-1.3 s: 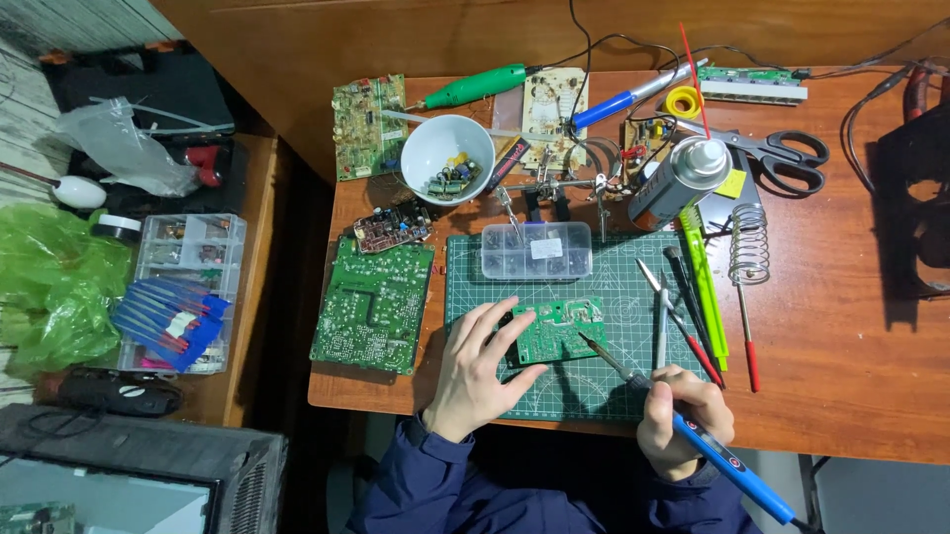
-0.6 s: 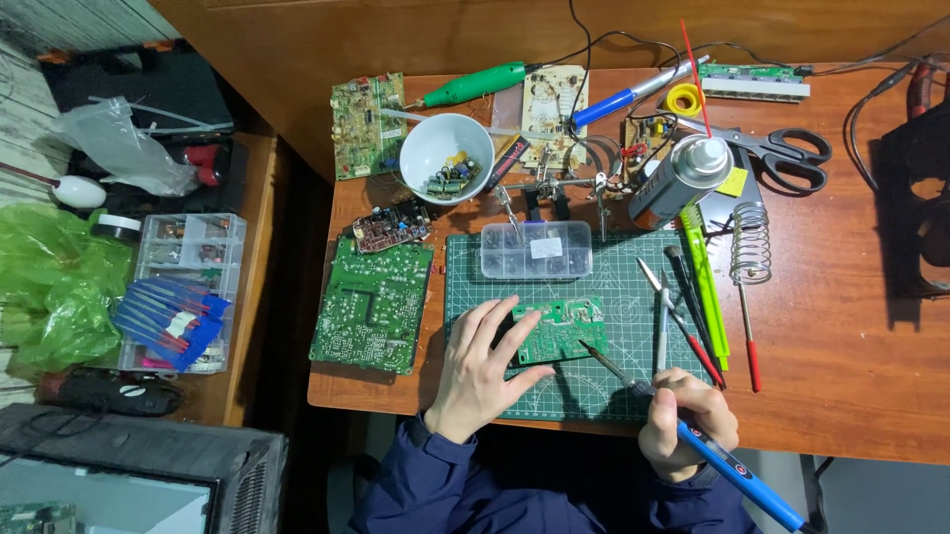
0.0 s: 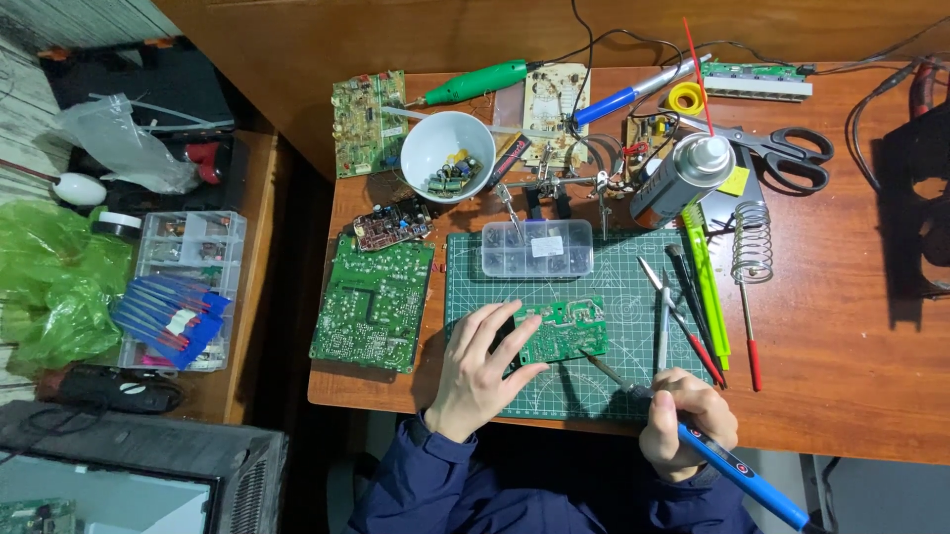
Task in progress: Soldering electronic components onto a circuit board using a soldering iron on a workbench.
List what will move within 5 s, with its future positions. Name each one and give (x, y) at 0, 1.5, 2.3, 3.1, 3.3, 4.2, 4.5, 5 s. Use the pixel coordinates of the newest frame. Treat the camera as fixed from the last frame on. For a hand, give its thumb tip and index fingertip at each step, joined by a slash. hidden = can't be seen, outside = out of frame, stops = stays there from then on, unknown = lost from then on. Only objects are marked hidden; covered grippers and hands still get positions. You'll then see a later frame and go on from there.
blue soldering iron with display: (698, 441) (684, 441) (725, 447) stops
right hand: (665, 391)/(668, 411) (655, 392)/(661, 412) (707, 398)/(703, 409) (695, 396)/(694, 407) (696, 397)/(694, 406) (698, 398)/(697, 408) (707, 396)/(704, 404) (705, 398)/(705, 412)

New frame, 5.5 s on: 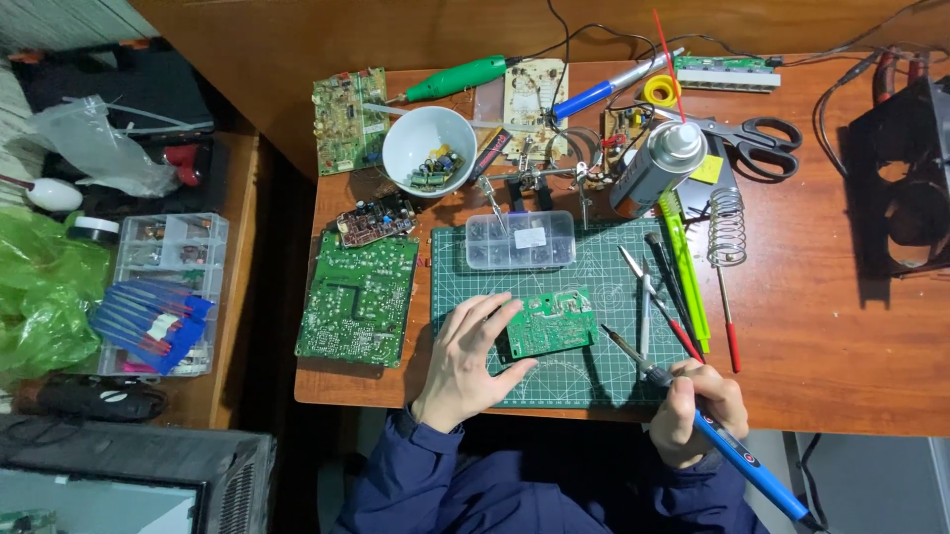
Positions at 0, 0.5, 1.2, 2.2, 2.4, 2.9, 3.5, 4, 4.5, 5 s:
right hand: (685, 380)/(684, 393) (681, 382)/(683, 391) (682, 380)/(681, 388) (681, 377)/(683, 392) (677, 374)/(680, 390) (676, 373)/(679, 389) (688, 382)/(688, 397) (683, 376)/(685, 395) (669, 368)/(670, 389) (670, 373)/(673, 389)

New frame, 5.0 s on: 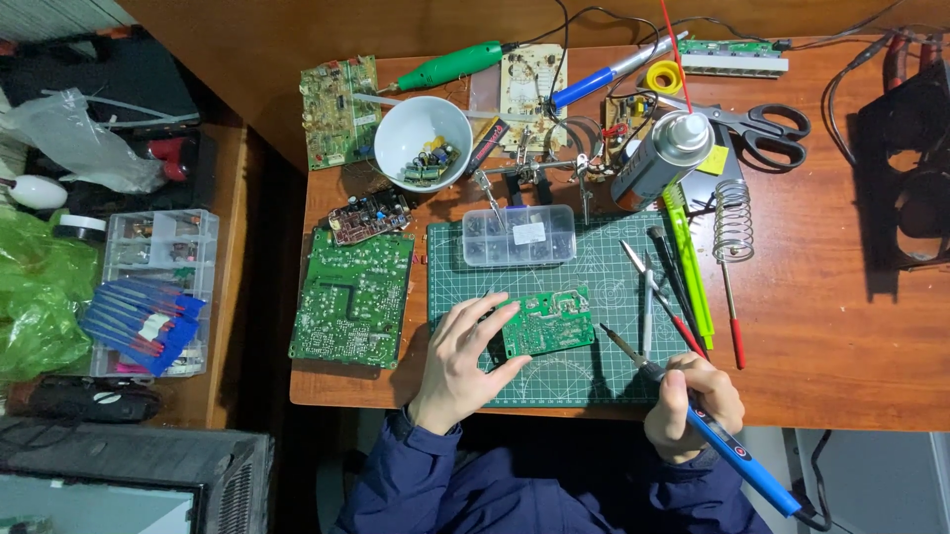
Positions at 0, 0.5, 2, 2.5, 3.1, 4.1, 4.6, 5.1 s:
blue soldering iron with display: (701, 421) (698, 420) (654, 415) stops
right hand: (674, 373)/(676, 388) (672, 372)/(672, 388) (629, 374)/(631, 383) stops

